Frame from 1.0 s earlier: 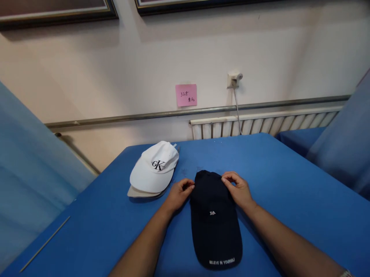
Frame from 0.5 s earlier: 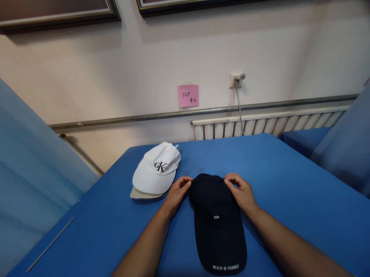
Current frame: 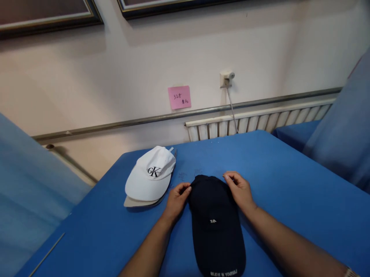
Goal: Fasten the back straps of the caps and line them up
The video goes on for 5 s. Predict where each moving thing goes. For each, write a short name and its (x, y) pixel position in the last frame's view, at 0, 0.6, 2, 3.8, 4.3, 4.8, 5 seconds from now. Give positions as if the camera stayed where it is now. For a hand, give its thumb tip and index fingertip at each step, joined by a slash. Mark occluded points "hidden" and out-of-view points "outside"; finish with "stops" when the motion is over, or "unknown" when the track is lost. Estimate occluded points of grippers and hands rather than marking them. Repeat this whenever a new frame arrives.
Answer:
navy baseball cap: (216, 222) (217, 224) (216, 222) (261, 132) (260, 137) (263, 140) (263, 140)
left hand: (192, 188)/(192, 187) (196, 189)/(196, 189) (193, 188)/(195, 186) (190, 188)/(191, 188) (190, 188)/(191, 188) (192, 190)/(193, 190) (180, 186)/(181, 182)
right hand: (226, 176)/(223, 178) (222, 194)/(220, 197) (224, 177)/(225, 181) (276, 138)/(274, 137) (277, 141)/(275, 142) (266, 160)/(269, 160) (224, 193)/(224, 189)

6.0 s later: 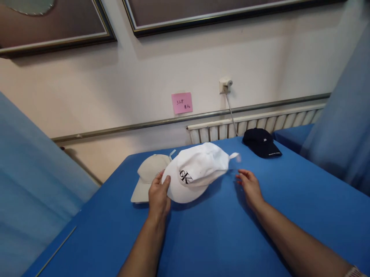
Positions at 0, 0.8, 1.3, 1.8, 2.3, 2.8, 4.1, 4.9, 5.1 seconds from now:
white CK baseball cap: (197, 172) (218, 188) (203, 177) (198, 171) (199, 172) (213, 179) (212, 179) (216, 177) (216, 177)
left hand: (170, 176)/(166, 170) (204, 199)/(213, 188) (191, 183)/(189, 173) (190, 191)/(193, 173) (196, 191)/(204, 182) (205, 192)/(205, 181) (192, 175)/(193, 174) (210, 196)/(217, 184) (207, 195)/(216, 184)
right hand: (238, 175)/(239, 171) (233, 174)/(233, 175) (227, 183)/(227, 180) (226, 182)/(219, 180) (222, 180)/(217, 174) (231, 177)/(228, 171) (231, 176)/(227, 176) (223, 179)/(228, 186) (224, 179)/(228, 186)

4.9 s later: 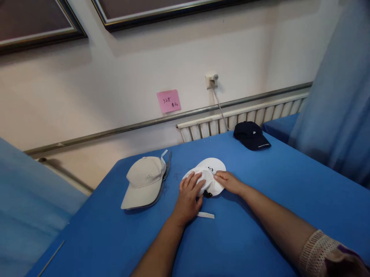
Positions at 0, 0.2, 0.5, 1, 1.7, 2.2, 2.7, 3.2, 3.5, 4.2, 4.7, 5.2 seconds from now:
white CK baseball cap: (206, 176) (206, 176) (204, 178) (205, 177) (204, 176) (205, 175) (205, 175) (204, 174) (203, 176) (202, 178) (201, 177) (202, 169)
left hand: (201, 196)/(208, 183) (198, 195)/(206, 183) (197, 192)/(199, 180) (192, 186)/(193, 186) (190, 184)/(190, 182) (201, 191)/(202, 184) (202, 194)/(206, 192) (203, 197)/(204, 192) (195, 201)/(197, 201) (202, 223)/(203, 222) (170, 187)/(170, 188) (193, 194)/(195, 199)
right hand: (214, 177)/(219, 184) (214, 177)/(219, 184) (217, 180)/(215, 181) (212, 199)/(199, 185) (208, 192)/(205, 192) (209, 189)/(210, 192) (207, 194)/(205, 191) (206, 200)/(204, 195) (208, 200)/(206, 196) (208, 203)/(206, 198) (212, 198)/(209, 197) (214, 185)/(211, 182)

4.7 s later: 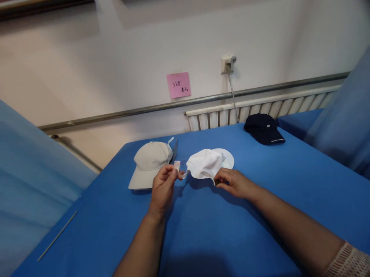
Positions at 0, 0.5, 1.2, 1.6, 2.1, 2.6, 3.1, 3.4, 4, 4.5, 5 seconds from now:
white CK baseball cap: (209, 164) (211, 156) (213, 164) (212, 162) (209, 163) stops
left hand: (178, 170)/(178, 172) (201, 180)/(202, 185) (200, 176)/(200, 180) (208, 183)/(208, 185) (205, 179)/(205, 182) (206, 179)/(204, 182) (207, 183)/(204, 187) stops
right hand: (218, 186)/(216, 184) (222, 174)/(219, 170) (219, 193)/(215, 191) (218, 185)/(215, 182) (215, 189)/(210, 186) (215, 182)/(213, 178) (215, 187)/(212, 183) (215, 188)/(212, 185) (215, 188)/(211, 185) (214, 189)/(212, 185) (215, 186)/(213, 182)

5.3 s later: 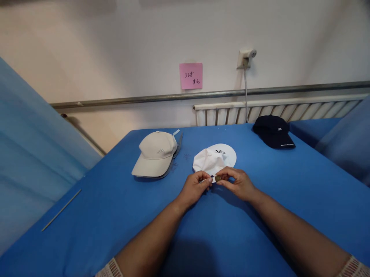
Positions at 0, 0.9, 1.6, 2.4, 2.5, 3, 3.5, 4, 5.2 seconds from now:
left hand: (214, 179)/(210, 184) (214, 180)/(211, 183) (213, 181)/(214, 176) (214, 182)/(215, 183) (214, 182)/(215, 183) (212, 181)/(213, 176) (212, 189)/(214, 188) (209, 179)/(210, 182) (213, 182)/(213, 179)

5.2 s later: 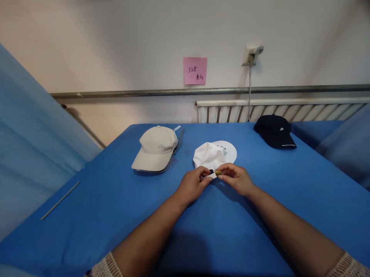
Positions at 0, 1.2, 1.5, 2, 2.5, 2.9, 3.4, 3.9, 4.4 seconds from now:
left hand: (212, 178)/(212, 176) (213, 177)/(213, 180) (208, 174)/(209, 170) (205, 174)/(208, 169) (210, 177)/(211, 178) (216, 178)/(211, 172) stops
right hand: (218, 178)/(218, 172) (217, 180)/(216, 176) (219, 175)/(219, 171) (220, 175)/(220, 170) (217, 180)/(216, 175) (216, 180)/(213, 177) (225, 166)/(224, 169) (218, 175)/(219, 178) (219, 168)/(221, 174)

